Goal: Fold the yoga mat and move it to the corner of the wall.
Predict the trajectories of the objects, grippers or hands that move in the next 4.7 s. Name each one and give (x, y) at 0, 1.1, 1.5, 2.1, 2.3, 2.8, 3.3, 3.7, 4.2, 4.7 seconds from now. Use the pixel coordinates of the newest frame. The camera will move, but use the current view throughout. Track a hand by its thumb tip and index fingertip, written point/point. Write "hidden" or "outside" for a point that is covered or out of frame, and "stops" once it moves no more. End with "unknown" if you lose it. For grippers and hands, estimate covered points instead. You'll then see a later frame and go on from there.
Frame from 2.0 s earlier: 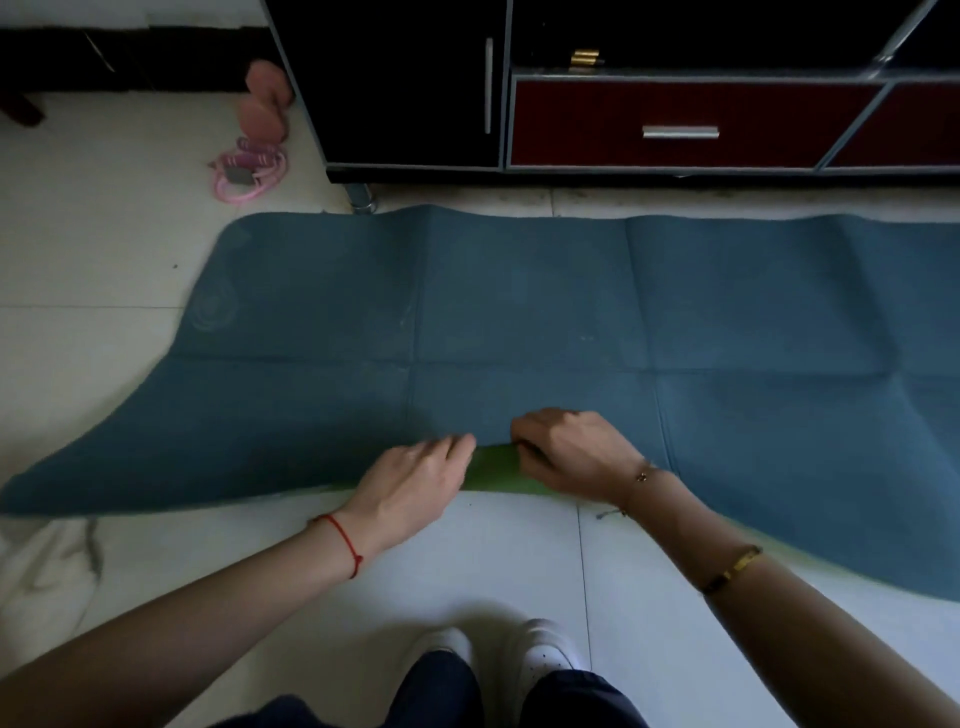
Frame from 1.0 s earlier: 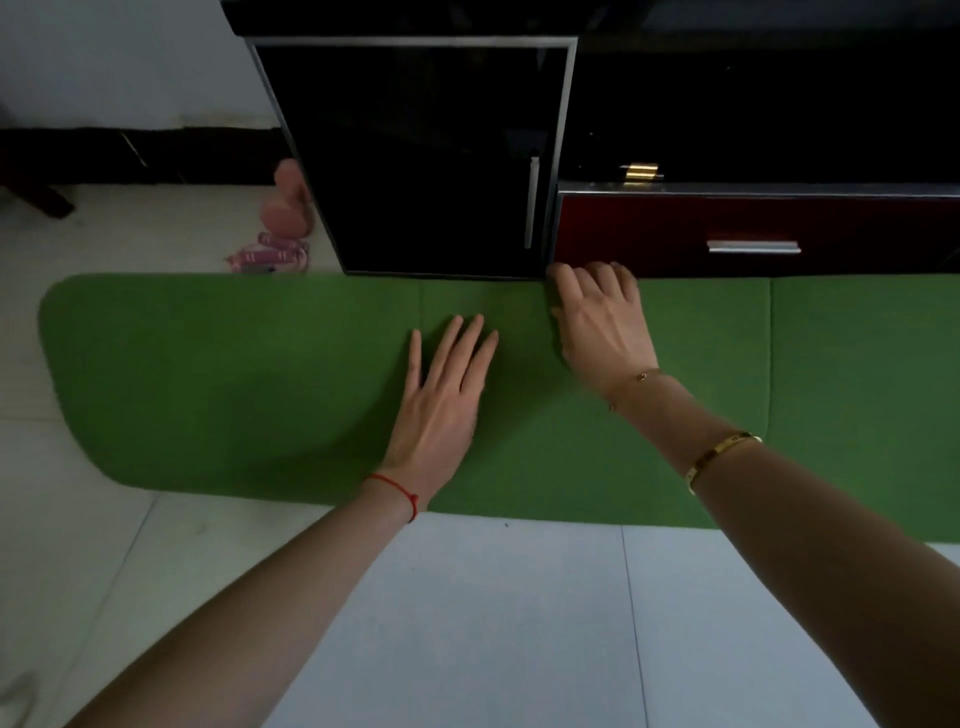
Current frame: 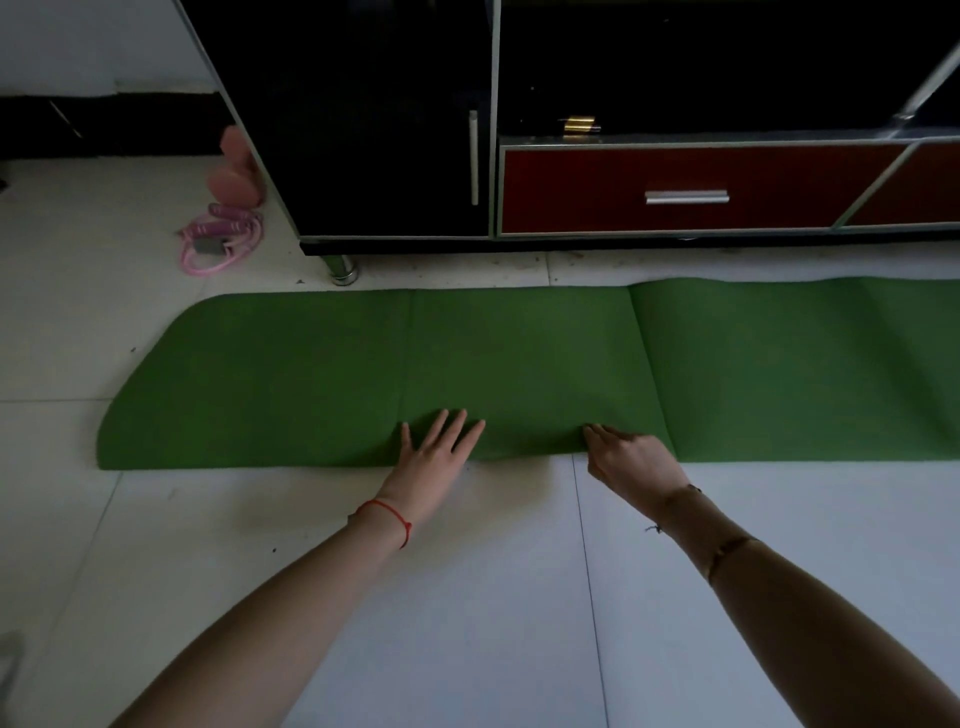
green and blue yoga mat: (585, 375) (504, 473) (448, 473) (394, 456) (389, 448) (502, 433) (577, 457) (573, 458) (564, 454) (468, 461)
left hand: (425, 459)/(479, 413) (296, 590)/(285, 562) (231, 570)/(213, 591) (108, 515)/(51, 501) (137, 497)/(79, 473) (298, 512)/(276, 442) (364, 564)/(395, 496) (316, 504)/(295, 465) (289, 494)/(290, 518) (159, 459)/(128, 473)
right hand: (610, 468)/(602, 454) (402, 543)/(382, 494) (349, 544)/(336, 479) (256, 506)/(269, 442) (269, 500)/(282, 448) (456, 405)/(462, 403) (568, 428)/(574, 431) (530, 478)/(515, 422) (528, 476)/(520, 437) (422, 491)/(428, 437)

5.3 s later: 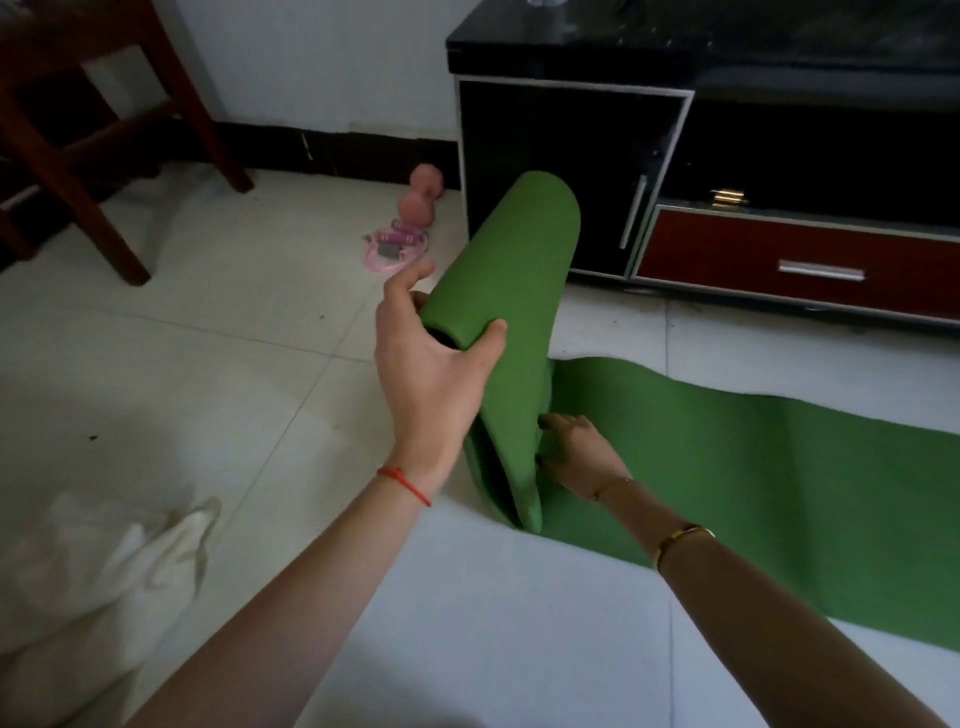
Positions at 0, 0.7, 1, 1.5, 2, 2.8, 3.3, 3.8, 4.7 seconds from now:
green and blue yoga mat: (615, 435) (806, 484) (795, 490) (768, 485) (712, 456) (640, 447) (725, 470) (708, 481) (692, 463)
left hand: (501, 320)/(432, 266) (790, 559)/(841, 476) (672, 474)/(673, 436) (574, 452)/(538, 471) (553, 383)/(525, 385) (583, 337)/(529, 325) (745, 454)/(734, 486) (534, 429)/(512, 461) (533, 434)/(512, 452)
right hand: (536, 454)/(537, 413) (859, 441)/(821, 445) (797, 476)/(813, 467) (797, 532)/(822, 493) (713, 501)/(732, 463) (560, 441)/(556, 423) (772, 410)/(726, 446) (762, 489)/(782, 471) (753, 482)/(769, 458)

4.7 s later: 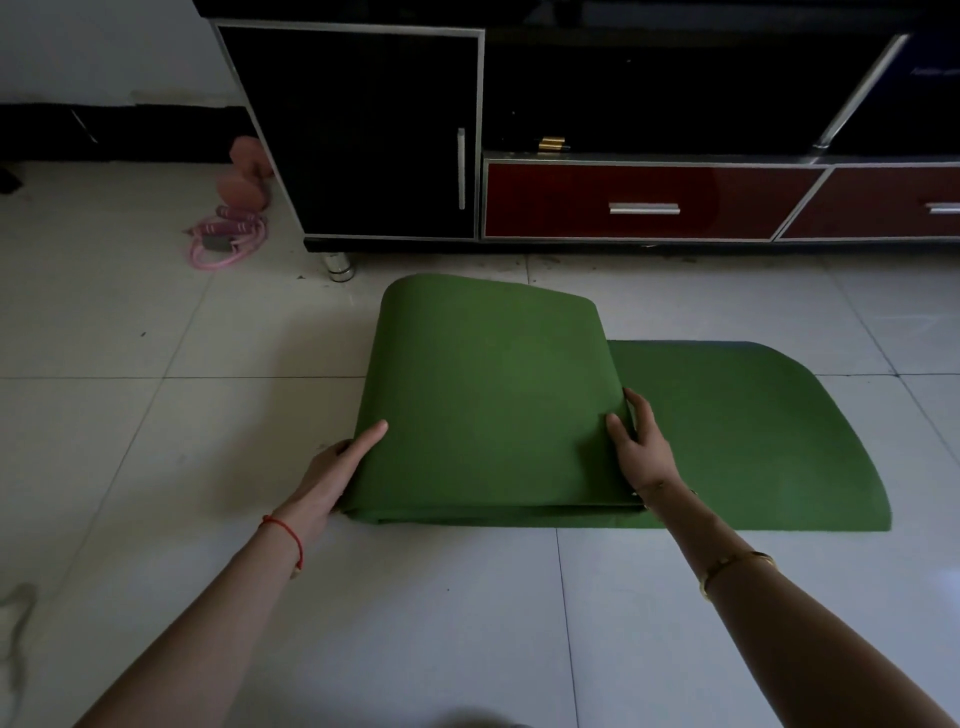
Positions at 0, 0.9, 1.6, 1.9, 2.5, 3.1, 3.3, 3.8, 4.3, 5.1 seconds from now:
green and blue yoga mat: (555, 413) (501, 401) (446, 386) (520, 369) (574, 415) (551, 407) (509, 410) (504, 410) (502, 395) hidden
left hand: (390, 421)/(382, 441) (349, 385)/(329, 391) (415, 337)/(333, 273) (585, 351)/(492, 269) (498, 390)/(454, 377) (451, 396)/(441, 432) (401, 410)/(398, 441) (403, 414)/(396, 440) (401, 381)/(397, 410) unknown
right hand: (611, 418)/(624, 391) (553, 427)/(570, 406) (474, 391)/(470, 365) (586, 290)/(573, 300) (711, 417)/(690, 431) (686, 424)/(635, 444) (635, 420)/(595, 439) (613, 396)/(577, 426) (611, 388)/(593, 403) unknown

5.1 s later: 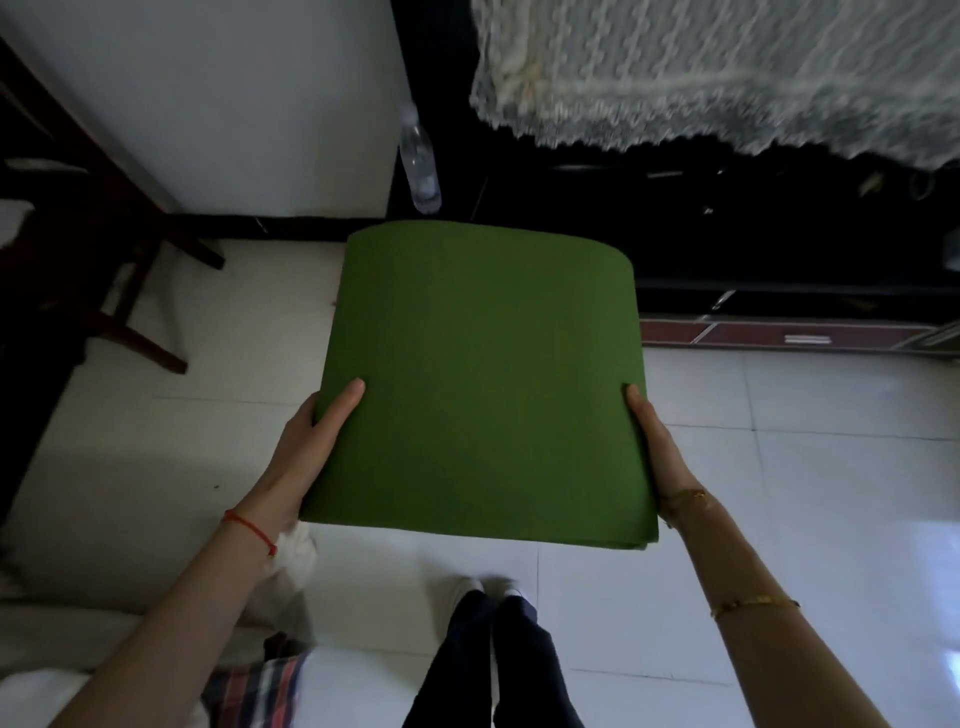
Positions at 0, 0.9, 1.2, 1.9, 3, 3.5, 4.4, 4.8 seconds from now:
green and blue yoga mat: (485, 383) (304, 325) (119, 302) outside outside (162, 140) (271, 262) (274, 266)
left hand: (358, 380)/(357, 389) outside outside outside outside (83, 124)/(117, 157) (225, 251)/(238, 266) (229, 260)/(230, 267)
right hand: (622, 389)/(595, 395) (672, 225)/(572, 278) (400, 164)/(399, 241) outside outside/(92, 14) (186, 111)/(226, 145) (308, 263)/(305, 266) (302, 258)/(325, 269)

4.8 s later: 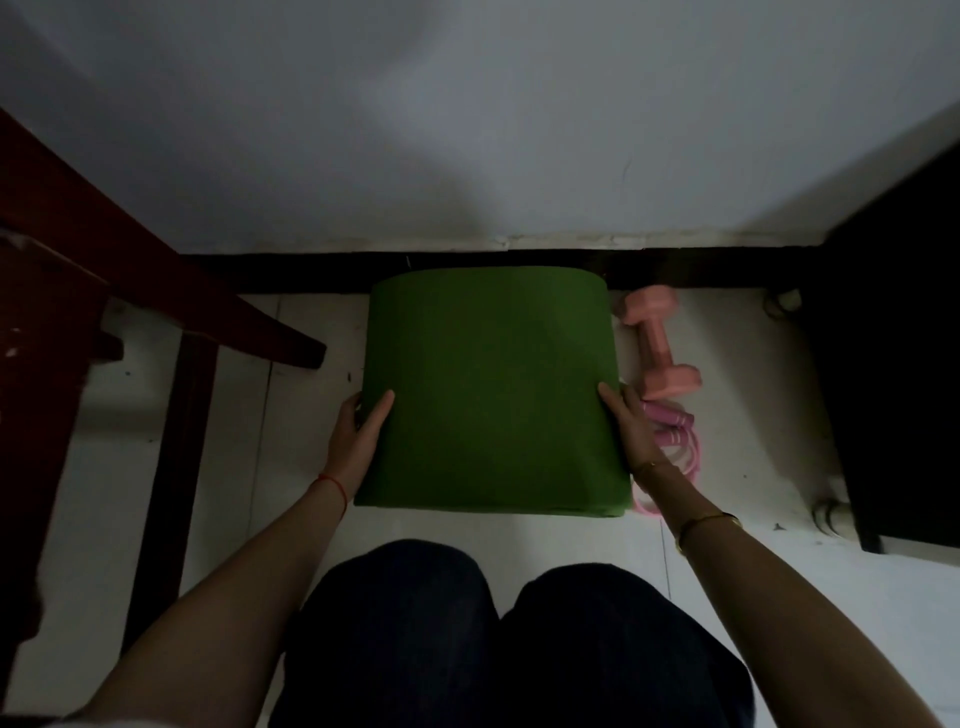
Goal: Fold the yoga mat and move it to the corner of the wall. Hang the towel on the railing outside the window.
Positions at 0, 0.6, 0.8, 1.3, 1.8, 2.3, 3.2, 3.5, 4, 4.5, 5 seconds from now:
left hand: (393, 389)/(370, 387) (299, 377)/(286, 326) unknown
right hand: (597, 383)/(601, 383) (710, 362)/(718, 298) unknown

